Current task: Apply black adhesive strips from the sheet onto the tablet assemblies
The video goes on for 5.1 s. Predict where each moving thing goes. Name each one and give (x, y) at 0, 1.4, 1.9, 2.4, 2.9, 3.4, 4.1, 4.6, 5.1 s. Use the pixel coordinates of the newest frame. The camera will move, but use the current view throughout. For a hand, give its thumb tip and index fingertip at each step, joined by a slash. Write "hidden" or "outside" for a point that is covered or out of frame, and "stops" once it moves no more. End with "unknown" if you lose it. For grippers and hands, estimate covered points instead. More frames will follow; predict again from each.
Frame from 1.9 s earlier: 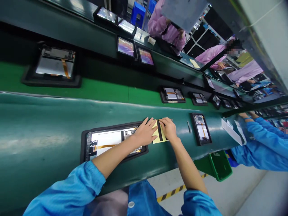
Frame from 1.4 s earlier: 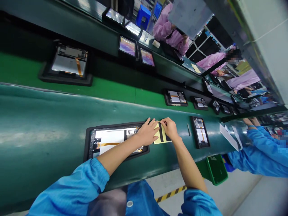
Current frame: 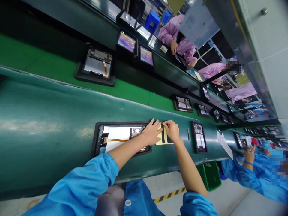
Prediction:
open tablet assembly in black tray: (123, 139) (123, 139) (123, 139) (123, 139) (123, 139) (125, 141) (157, 95) (165, 97) (165, 97)
open tablet assembly in black tray: (97, 64) (97, 64) (97, 64) (97, 64) (97, 64) (119, 74) (111, 81) (113, 112) (114, 134)
left hand: (161, 139)/(162, 129) (87, 138)/(95, 131) (95, 157)/(103, 147) (103, 156)/(108, 140) (93, 145)/(97, 130) (125, 97)/(126, 96) (99, 94)/(98, 93) unknown
right hand: (164, 123)/(163, 125) (109, 148)/(107, 151) (110, 138)/(108, 141) (110, 137)/(109, 140) (124, 151)/(123, 146) (129, 158)/(124, 154) (154, 105)/(163, 96) (156, 122)/(167, 112) (152, 139)/(159, 127)

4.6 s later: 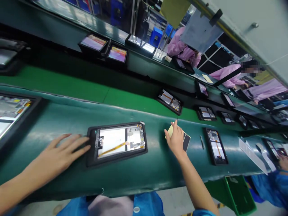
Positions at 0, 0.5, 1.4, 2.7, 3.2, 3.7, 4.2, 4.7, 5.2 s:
open tablet assembly in black tray: (124, 125) (125, 144) (126, 145) (129, 142) stops
right hand: (165, 130)/(175, 120) (161, 148)/(167, 136) (121, 159)/(117, 144) (120, 147)/(113, 138) (121, 147)/(110, 141) (121, 147)/(110, 139) (121, 146)/(110, 138) (121, 151)/(111, 143) (122, 154)/(112, 145)

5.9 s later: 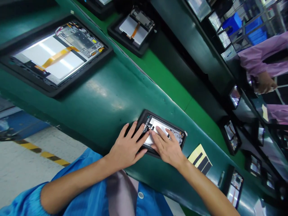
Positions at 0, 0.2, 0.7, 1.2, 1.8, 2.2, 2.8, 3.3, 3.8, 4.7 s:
open tablet assembly in black tray: (163, 134) (163, 134) (163, 134) (163, 134) (163, 134) (163, 134) (163, 134) (163, 134) (163, 134) (186, 122)
left hand: (147, 149)/(149, 132) (146, 148)/(148, 133) (142, 133)/(147, 124) (146, 127)/(154, 113) (148, 128)/(153, 113) (148, 127)/(151, 111) (140, 130)/(144, 123) (143, 138)/(148, 132) (143, 141)/(150, 132) (146, 110)/(150, 103)
right hand: (153, 145)/(150, 132) (152, 147)/(153, 133) (152, 146)/(156, 133) (154, 145)/(158, 133) (155, 144)/(158, 133) (158, 141)/(158, 131) (151, 130)/(149, 131) (153, 128)/(151, 130) (158, 132)/(161, 126) (180, 136)/(179, 134)

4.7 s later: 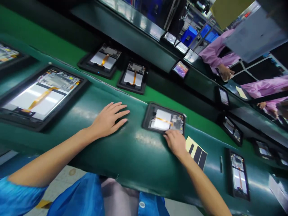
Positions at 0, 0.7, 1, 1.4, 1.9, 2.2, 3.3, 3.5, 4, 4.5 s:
open tablet assembly in black tray: (164, 120) (212, 107) stops
open tablet assembly in black tray: (134, 76) (149, 84) (159, 130) (151, 147) (150, 144) (150, 147) stops
left hand: (125, 120)/(129, 113) (151, 99)/(151, 100) (122, 145)/(133, 148) (120, 138)/(123, 135) (134, 136)/(130, 137) (128, 139)/(130, 138) (129, 147)/(135, 139) stops
right hand: (166, 134)/(165, 133) (173, 142)/(173, 137) (175, 146)/(174, 142) (143, 152)/(139, 145) (135, 151)/(137, 140) (134, 151)/(136, 140) stops

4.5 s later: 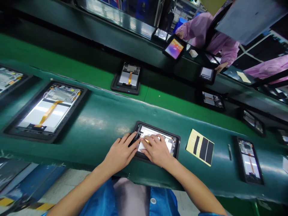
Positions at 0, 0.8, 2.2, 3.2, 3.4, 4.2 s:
small black adhesive strip: hidden hidden hidden (199, 133) (181, 139) (142, 136)
left hand: (136, 147)/(141, 139) (134, 147)/(139, 140) (194, 148)/(197, 139) (189, 133)/(194, 133) (167, 122)/(173, 121) (130, 146)/(136, 141)
right hand: (140, 149)/(140, 140) (142, 146)/(139, 139) (200, 136)/(197, 137) (205, 133)/(203, 137) (183, 140)/(182, 143) (143, 136)/(142, 138)

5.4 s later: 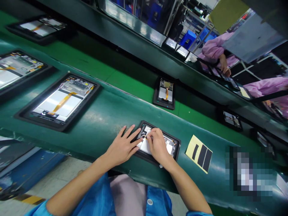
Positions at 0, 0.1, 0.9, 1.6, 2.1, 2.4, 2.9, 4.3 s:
open tablet assembly in black tray: (157, 143) (157, 143) (157, 145) (169, 124) (176, 85) stops
open tablet assembly in black tray: (166, 93) (166, 93) (166, 93) (212, 92) (213, 117) (182, 119) (164, 146) (160, 145)
left hand: (139, 147)/(143, 140) (139, 147)/(143, 140) (137, 155)/(138, 147) (151, 131)/(148, 131) (184, 119)/(178, 114) (173, 121)/(171, 120) (145, 131)/(144, 128) (140, 147)/(146, 140)
right hand: (149, 135)/(147, 138) (151, 134)/(149, 137) (174, 121)/(176, 115) (201, 100)/(217, 88) (190, 121)/(210, 110) (168, 136)/(187, 123) (179, 153)/(191, 141) (149, 153)/(152, 141)

